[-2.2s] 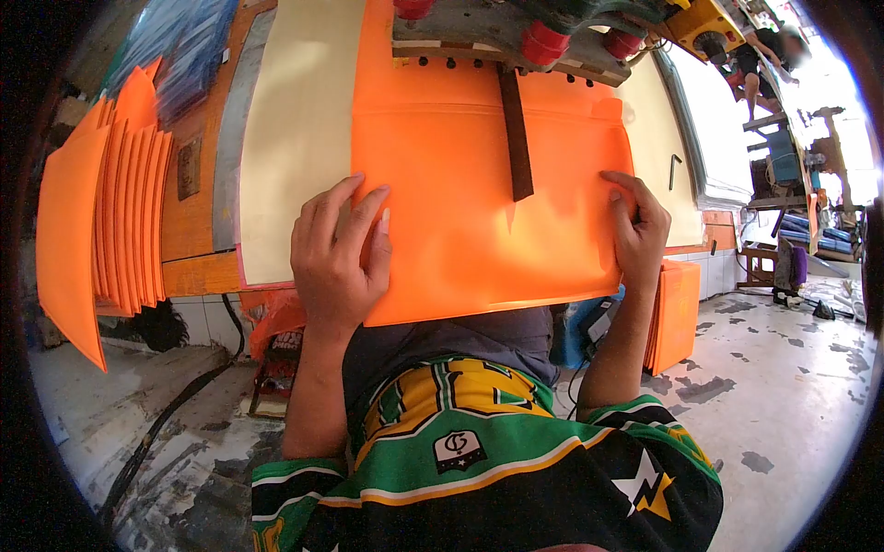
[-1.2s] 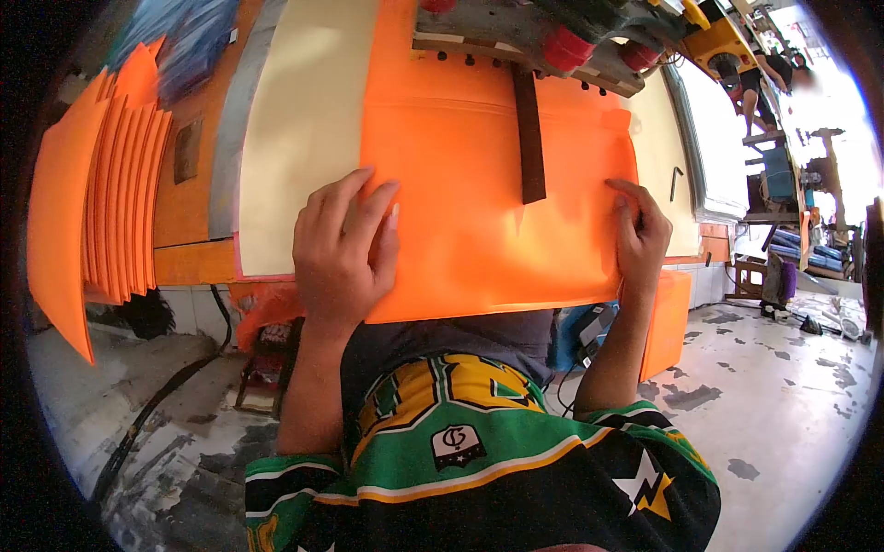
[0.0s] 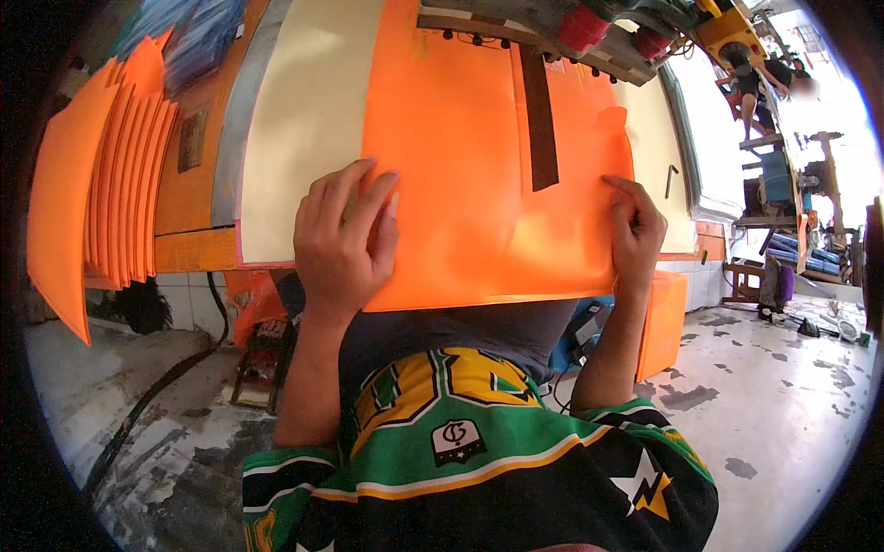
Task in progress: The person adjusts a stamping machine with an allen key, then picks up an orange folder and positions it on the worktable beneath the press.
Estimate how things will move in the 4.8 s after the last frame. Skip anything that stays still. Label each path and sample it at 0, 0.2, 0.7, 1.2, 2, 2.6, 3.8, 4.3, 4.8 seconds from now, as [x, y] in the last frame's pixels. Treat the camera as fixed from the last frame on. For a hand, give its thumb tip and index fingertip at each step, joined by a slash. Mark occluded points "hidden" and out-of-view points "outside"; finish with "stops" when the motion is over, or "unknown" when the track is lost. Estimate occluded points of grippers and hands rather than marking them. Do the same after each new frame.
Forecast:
orange folder with gold print: [501, 144] [504, 144] [506, 148] [509, 147] [508, 142] [511, 145] [430, 205] [414, 212] [384, 225]
left hand: [385, 205]/[389, 176] [383, 207]/[390, 177] [382, 203]/[388, 177] [389, 200]/[391, 178] [381, 198]/[381, 176] [371, 190]/[370, 169] [263, 270]/[270, 246] [243, 274]/[234, 253] [219, 286]/[231, 252]
right hand: [619, 199]/[610, 183] [621, 202]/[614, 186] [627, 197]/[619, 187] [628, 191]/[623, 181] [629, 195]/[618, 196] [623, 209]/[609, 204] [525, 291]/[507, 292] [524, 295]/[509, 303] [501, 299]/[488, 307]

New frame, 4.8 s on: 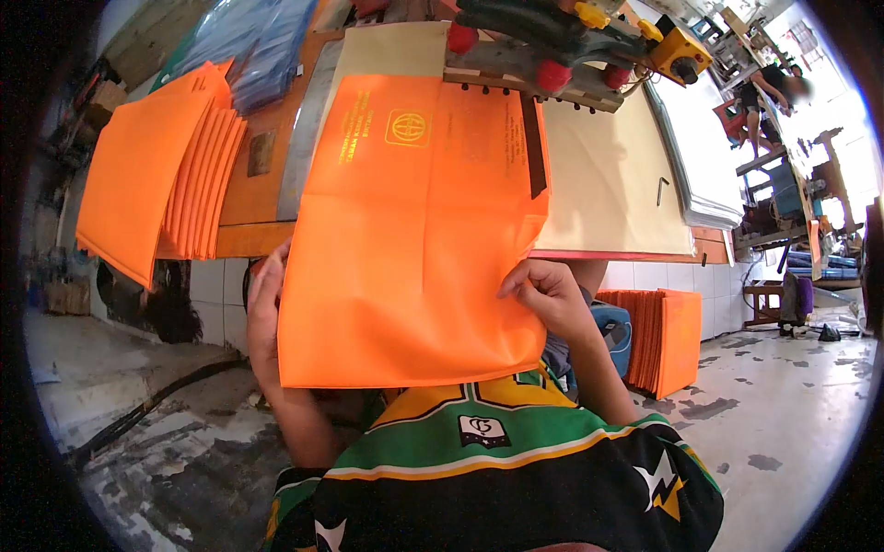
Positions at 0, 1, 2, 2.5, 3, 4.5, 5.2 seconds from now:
orange folder with gold print: [421, 221] [390, 232] [407, 195] [406, 194] [407, 194] [475, 167] [484, 176]
left hand: [285, 257]/[294, 238] [278, 317]/[288, 300] [259, 243]/[251, 234] [414, 248]/[406, 215] [413, 262]/[414, 229] [461, 220]/[458, 178] [458, 217]/[459, 180]
right hand: [514, 287]/[504, 294] [508, 279]/[498, 262] [530, 287]/[524, 257] [532, 294]/[522, 259] [538, 296]/[529, 262] [630, 216]/[625, 206] [633, 214]/[630, 207]

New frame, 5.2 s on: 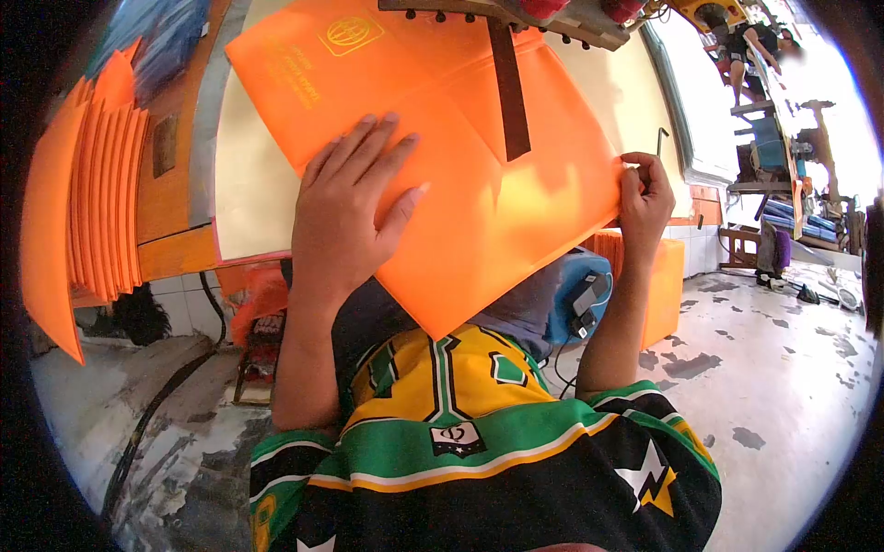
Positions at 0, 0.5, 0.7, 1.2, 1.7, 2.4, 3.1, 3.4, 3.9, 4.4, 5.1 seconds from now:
orange folder with gold print: [442, 127] [440, 128] [440, 127] [439, 127] [439, 127] [430, 118] [442, 110] [453, 110] [458, 116] [448, 116] [444, 105]
left hand: [409, 190]/[408, 139] [411, 187]/[409, 137] [412, 187]/[408, 137] [410, 188]/[409, 136] [410, 189]/[409, 137] [411, 193]/[406, 139] [418, 203]/[402, 143] [419, 206]/[404, 145] [413, 205]/[402, 146] [416, 208]/[407, 144] [414, 185]/[410, 135]
right hand: [631, 172]/[627, 163] [633, 169]/[627, 162] [632, 169]/[626, 162] [632, 170]/[628, 162] [631, 169]/[627, 163] [633, 171]/[629, 164] [637, 171]/[629, 164] [640, 176]/[634, 168] [640, 175]/[637, 173] [639, 175]/[635, 170] [643, 186]/[635, 190]

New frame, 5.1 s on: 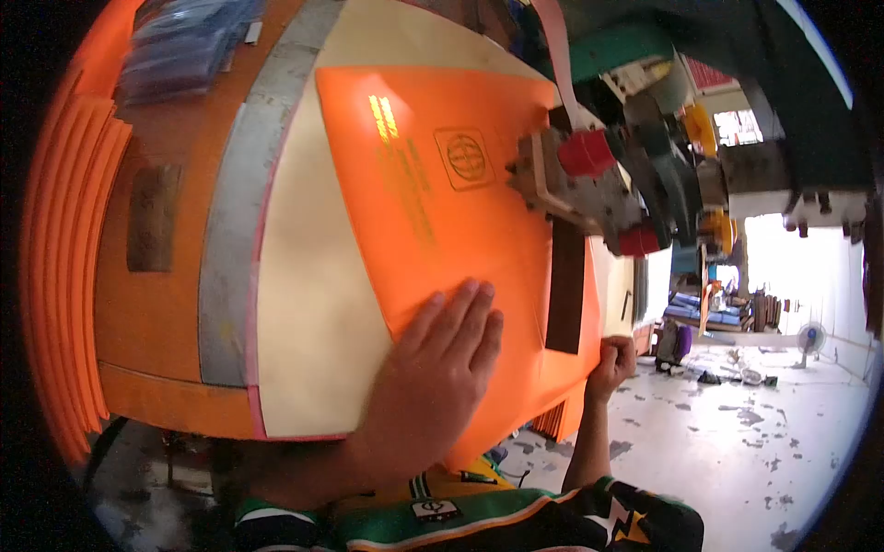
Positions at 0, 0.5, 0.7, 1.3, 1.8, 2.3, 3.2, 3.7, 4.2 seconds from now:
orange folder with gold print: [477, 255] [494, 292] [503, 293] [512, 299] [511, 299] [477, 275] [510, 297] stops
left hand: [486, 372]/[487, 321] [474, 357]/[492, 312] stops

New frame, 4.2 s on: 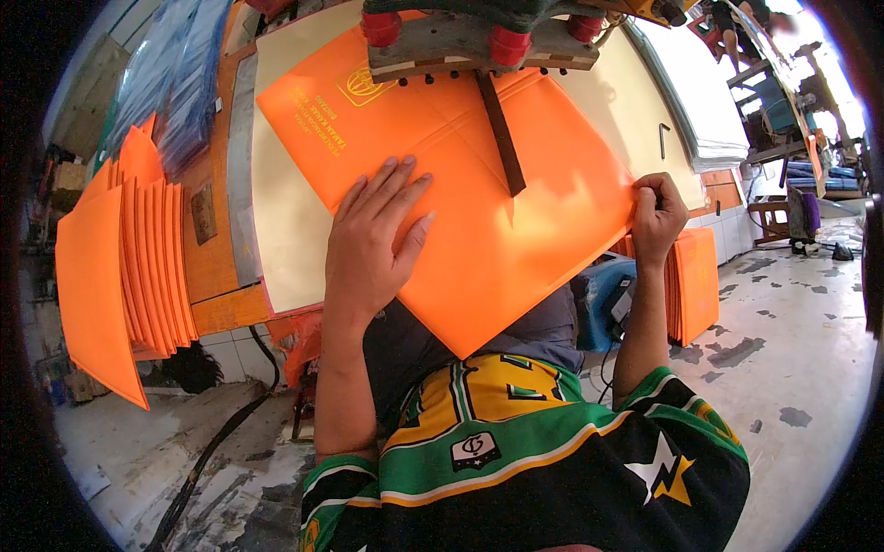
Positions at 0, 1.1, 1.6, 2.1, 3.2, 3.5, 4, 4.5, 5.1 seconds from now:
left hand: [426, 219]/[425, 175] [423, 218]/[422, 176] [424, 217]/[423, 176] [422, 216]/[419, 177] [364, 190]/[334, 158] [350, 191]/[320, 152] [349, 197]/[314, 155] stops

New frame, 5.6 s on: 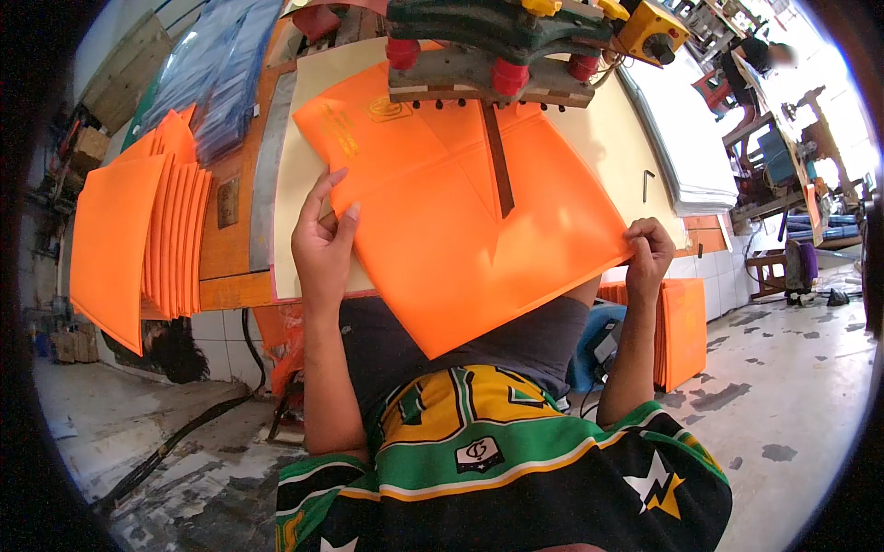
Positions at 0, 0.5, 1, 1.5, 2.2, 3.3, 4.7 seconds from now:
orange folder with gold print: [456, 192] [459, 189] [466, 177] [441, 209] [383, 239] [368, 231] [357, 223]
left hand: [353, 204]/[340, 171] [359, 205]/[330, 166] [376, 216]/[355, 170] [339, 230]/[322, 191] [265, 303]/[251, 272] [433, 251]/[423, 216] [424, 260]/[421, 238]
right hand: [635, 235]/[630, 236] [637, 226]/[632, 224] [644, 218]/[643, 215] [639, 241]/[632, 236] stops

